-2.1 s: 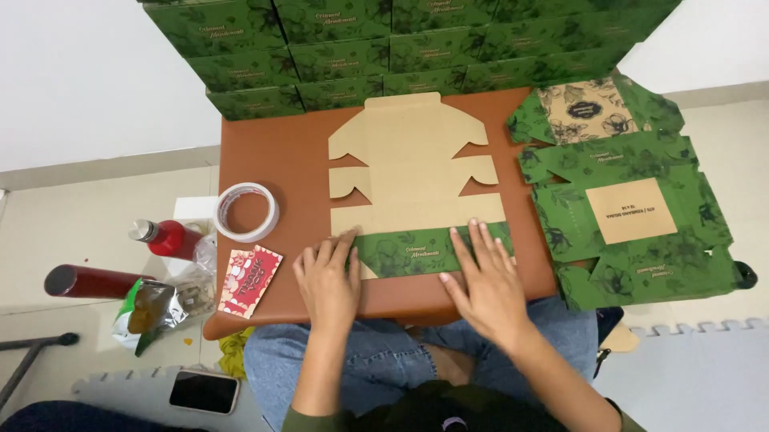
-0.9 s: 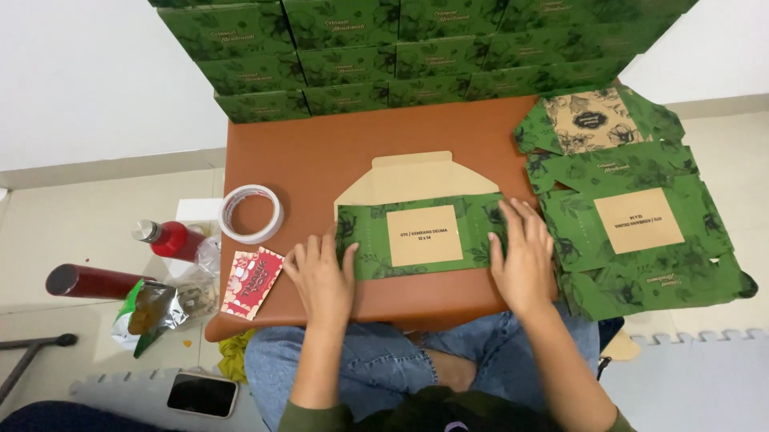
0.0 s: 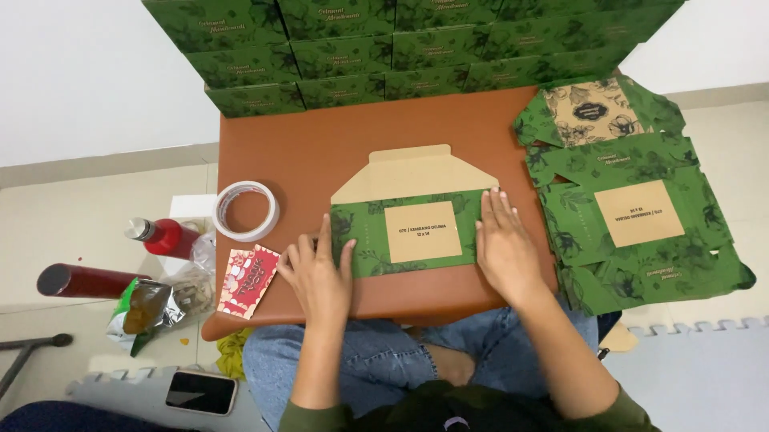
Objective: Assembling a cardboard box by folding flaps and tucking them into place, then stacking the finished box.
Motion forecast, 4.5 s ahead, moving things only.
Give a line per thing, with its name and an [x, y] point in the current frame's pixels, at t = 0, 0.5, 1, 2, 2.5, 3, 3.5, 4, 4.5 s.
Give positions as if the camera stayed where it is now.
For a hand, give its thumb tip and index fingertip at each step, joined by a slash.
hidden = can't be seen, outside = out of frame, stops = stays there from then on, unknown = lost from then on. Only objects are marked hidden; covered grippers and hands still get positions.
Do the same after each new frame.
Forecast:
green and brown cardboard box blank: [419, 216] [419, 213] [420, 215] [419, 214] [407, 231] [396, 222] [394, 228] [398, 232] [400, 231]
left hand: [354, 242]/[329, 220] [349, 244]/[338, 225] [350, 243]/[338, 226] [384, 262]/[342, 228] [354, 234]/[347, 201] [411, 253]/[398, 215] [411, 252]/[403, 217] stops
right hand: [480, 225]/[487, 195] [356, 310]/[365, 260] [461, 282]/[474, 243] [466, 213]/[467, 185] [449, 294]/[455, 268] [441, 296]/[467, 236] [423, 204]/[432, 174] [455, 294]/[456, 261] [436, 196]/[436, 175]

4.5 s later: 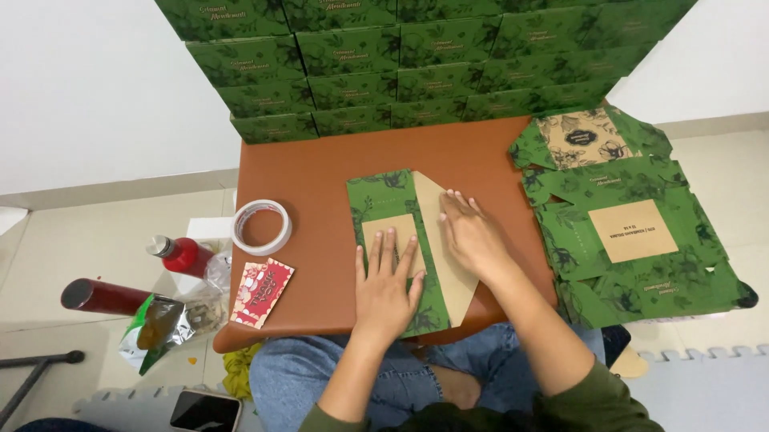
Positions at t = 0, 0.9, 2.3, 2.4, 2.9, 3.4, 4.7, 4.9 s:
green and brown cardboard box blank: [410, 248] [411, 249] [395, 240] [395, 239] [393, 244] [392, 243] [391, 243] [400, 243]
left hand: [423, 272]/[416, 239] [424, 272]/[417, 239] [370, 303]/[356, 256] [371, 299]/[349, 256] [405, 273]/[395, 238] [405, 271]/[395, 237] [404, 272]/[390, 234] [409, 271]/[398, 236]
right hand: [444, 216]/[443, 197] [449, 228]/[449, 208] [411, 286]/[416, 248] [409, 300]/[412, 263] [416, 250]/[422, 220] [421, 271]/[429, 239] [443, 288]/[442, 261] [430, 227]/[431, 211]

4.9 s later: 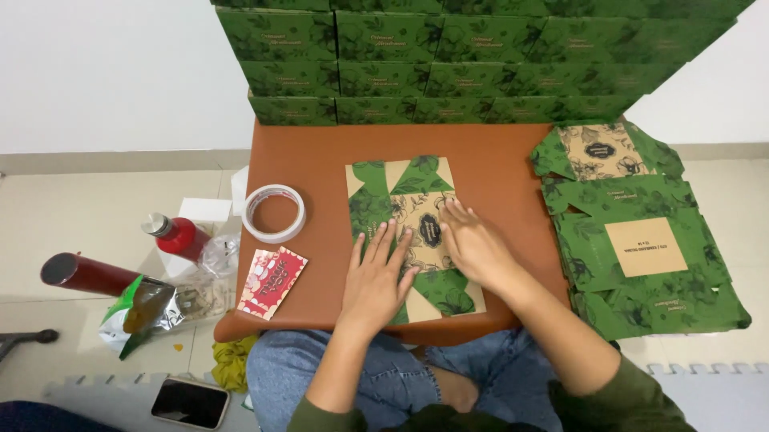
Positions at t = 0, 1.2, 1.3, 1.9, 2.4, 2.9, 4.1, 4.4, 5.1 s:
green and brown cardboard box blank: [411, 239] [429, 212] [427, 196] [439, 200] [444, 188] [439, 191] [435, 195] [434, 198] [427, 196]
left hand: [419, 268]/[410, 232] [437, 294]/[421, 268] [449, 297]/[435, 266] [434, 263]/[430, 217] [434, 286]/[443, 285] [462, 287]/[436, 283] [453, 281]/[446, 253] [457, 274]/[447, 246] [464, 272]/[457, 245]
right hand: [442, 226]/[442, 209] [509, 175]/[511, 167] [498, 147]/[499, 138] [499, 259]/[490, 226] [523, 264]/[512, 262] [485, 324]/[476, 293] [477, 330]/[470, 292] [475, 297]/[462, 277] [484, 262]/[469, 233]

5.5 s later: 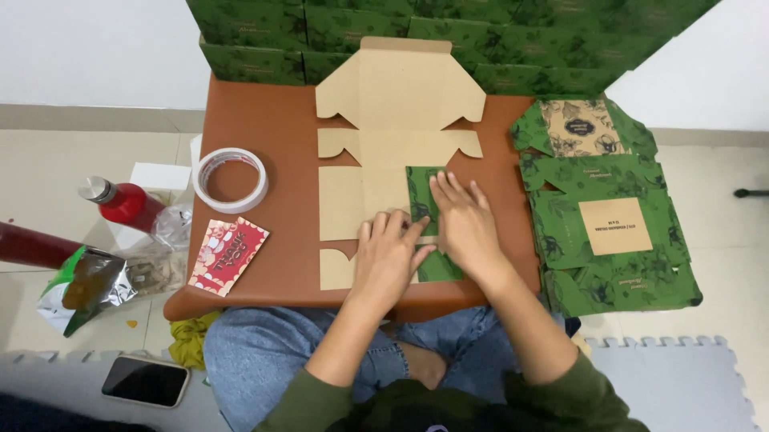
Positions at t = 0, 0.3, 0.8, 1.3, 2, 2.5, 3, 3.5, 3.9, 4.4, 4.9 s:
green and brown cardboard box blank: [399, 166] [398, 169] [398, 168] [396, 167] [395, 168] [396, 168] [393, 167] [399, 163] [407, 162] [409, 162] [408, 192]
left hand: [432, 249]/[426, 221] [435, 250]/[427, 222] [434, 250]/[428, 220] [436, 249]/[430, 221] [436, 249]/[428, 221] [427, 243]/[425, 221] [395, 255]/[382, 219] [372, 303]/[329, 266] [425, 303]/[400, 259] [417, 305]/[402, 263] [386, 307]/[364, 277]
right hand: [449, 216]/[434, 183] [445, 225]/[426, 200] [435, 198]/[419, 176] [427, 178]/[425, 160] [411, 166]/[423, 143] [420, 175]/[423, 149] [434, 268]/[426, 231] [431, 265]/[427, 228] [431, 271]/[417, 238] [433, 274]/[417, 242] [442, 309]/[422, 276]

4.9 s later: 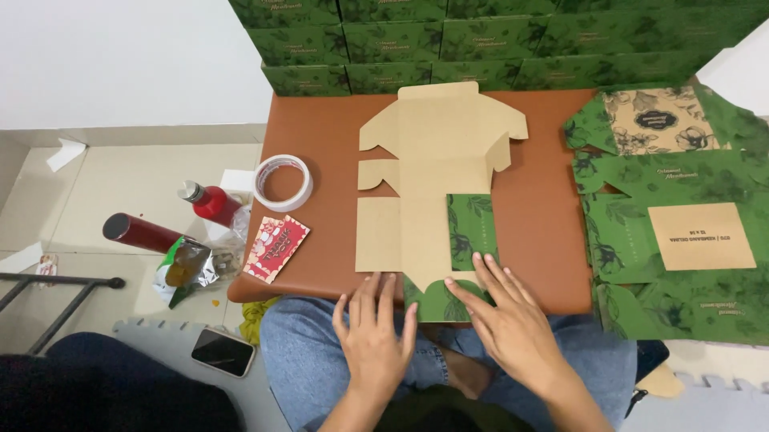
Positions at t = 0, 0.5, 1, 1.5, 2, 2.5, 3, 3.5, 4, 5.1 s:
green and brown cardboard box blank: [436, 194] [442, 195] [442, 195] [441, 195] [443, 194] [443, 195] [443, 189] [450, 188] [447, 192] [440, 191]
left hand: [413, 307]/[390, 276] [419, 316]/[424, 271] [423, 238]/[422, 200] [428, 285]/[425, 245] [437, 222]/[421, 176] [432, 185]/[411, 150] [417, 166]/[410, 158] [426, 166]/[393, 134] [425, 165]/[411, 127] [421, 124]/[426, 106]
right hand: [472, 314]/[450, 279] [443, 307]/[450, 261] [437, 302]/[442, 257] [437, 302]/[441, 258] [434, 302]/[441, 258] [435, 303]/[440, 259] [469, 275]/[472, 225] [486, 170]/[477, 155] [475, 168]/[468, 160] [465, 137]/[461, 116]

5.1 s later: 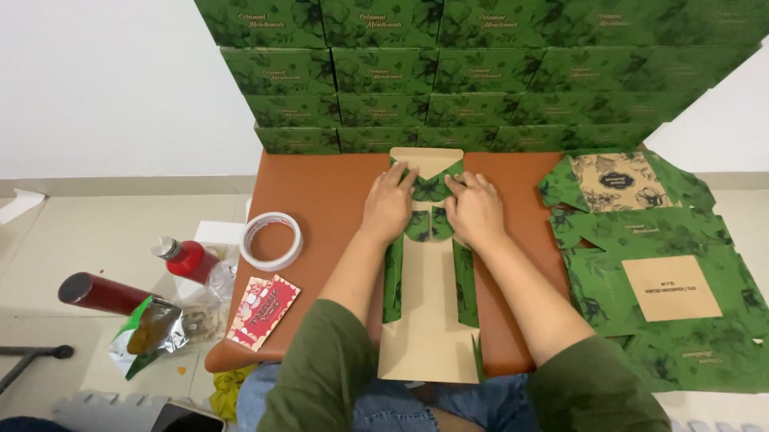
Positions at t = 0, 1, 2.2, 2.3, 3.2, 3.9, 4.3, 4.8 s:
green and brown cardboard box blank: [429, 250] [436, 256] [438, 262] [439, 260] [436, 261] [449, 287] [448, 283] [449, 278]
left hand: [410, 187]/[415, 169] [411, 190]/[408, 169] [463, 306]/[466, 304] [462, 305]/[466, 303] [524, 374]/[523, 333] [396, 405]/[407, 365] [412, 392]/[402, 385] [420, 366]/[408, 368]
right hand: [451, 199]/[446, 179] [492, 160]/[476, 151] [524, 357]/[519, 350] [520, 346]/[517, 341] [556, 314]/[530, 295] [441, 410]/[432, 386] [446, 351]/[448, 347] [470, 354]/[445, 338]

